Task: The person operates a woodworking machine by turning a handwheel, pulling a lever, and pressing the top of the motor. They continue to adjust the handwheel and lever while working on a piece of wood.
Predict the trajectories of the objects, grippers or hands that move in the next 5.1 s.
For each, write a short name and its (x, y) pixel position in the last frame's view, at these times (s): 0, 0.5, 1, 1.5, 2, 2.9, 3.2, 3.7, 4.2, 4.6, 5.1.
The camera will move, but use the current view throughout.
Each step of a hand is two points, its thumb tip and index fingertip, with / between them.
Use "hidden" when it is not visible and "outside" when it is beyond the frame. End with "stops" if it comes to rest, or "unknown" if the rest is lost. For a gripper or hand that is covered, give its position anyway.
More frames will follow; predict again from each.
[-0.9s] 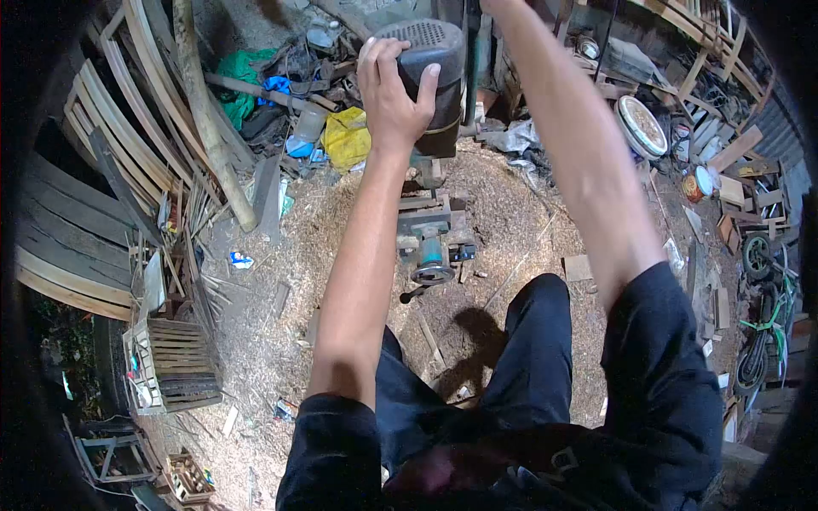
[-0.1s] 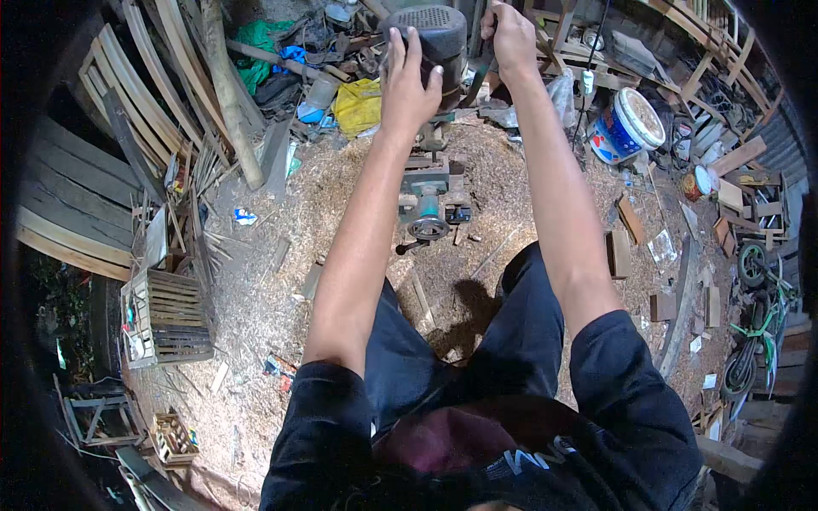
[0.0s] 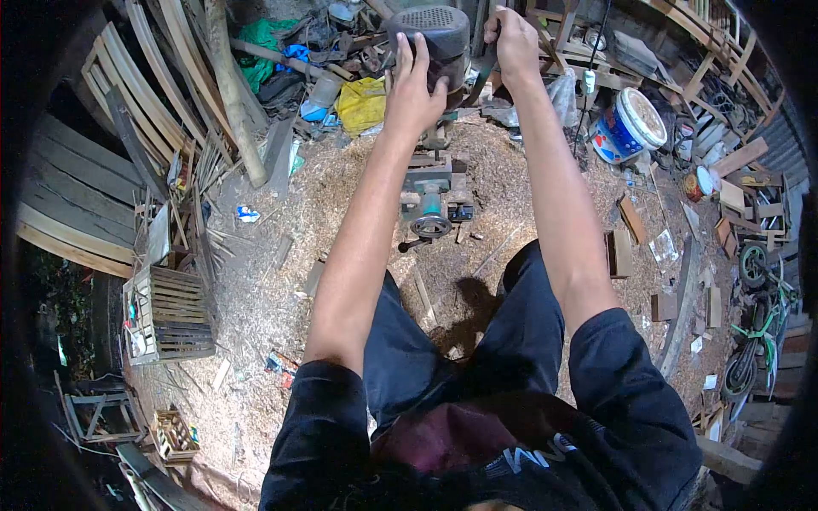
metal feed lever: (486, 65) (491, 115) (488, 116) (478, 51) (478, 51) (478, 51) (478, 51) (477, 41) (484, 58) (486, 67) (484, 92)
left hand: (444, 78)/(416, 32) (448, 99)/(420, 52) (442, 102)/(416, 58) (401, 182)/(386, 172) (418, 236)/(410, 239) (414, 223)/(413, 227) (402, 158)/(391, 147) (445, 35)/(429, 16) (442, 60)/(425, 24) (438, 110)/(416, 68) (426, 143)/(402, 115)
right hand: (501, 7)/(486, 26) (508, 93)/(498, 109) (507, 97)/(496, 111) (476, 90)/(480, 83) (441, 222)/(448, 221) (447, 227)/(454, 225) (465, 154)/(473, 157) outside outside (500, 1)/(488, 27) (506, 74)/(494, 90)

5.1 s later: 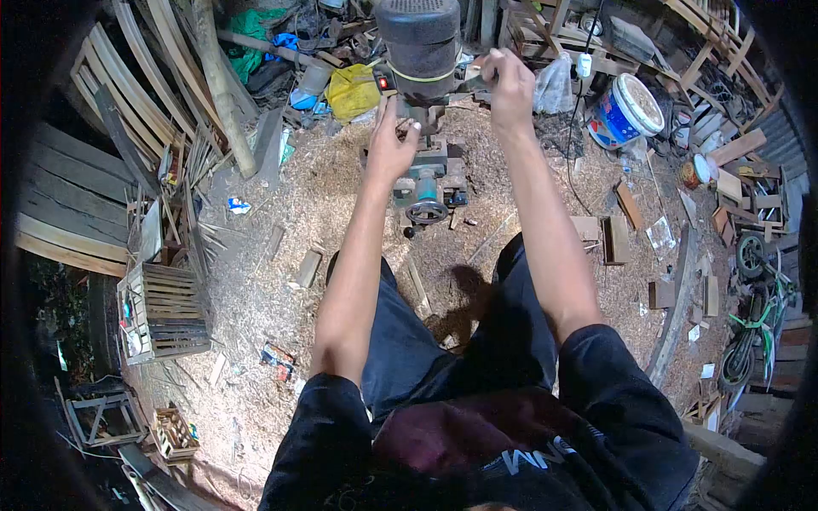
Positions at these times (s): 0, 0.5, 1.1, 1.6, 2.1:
metal feed lever: (476, 72) (475, 94) (466, 32) stops
left hand: (416, 126)/(390, 98) (397, 161)/(377, 137) (407, 205)/(389, 196) (423, 224)/(415, 226) (431, 232)/(430, 232)
right hand: (498, 51)/(486, 69) (496, 100)/(492, 115) (478, 89)/(481, 82) (446, 203)/(453, 200) (447, 204)/(452, 201)

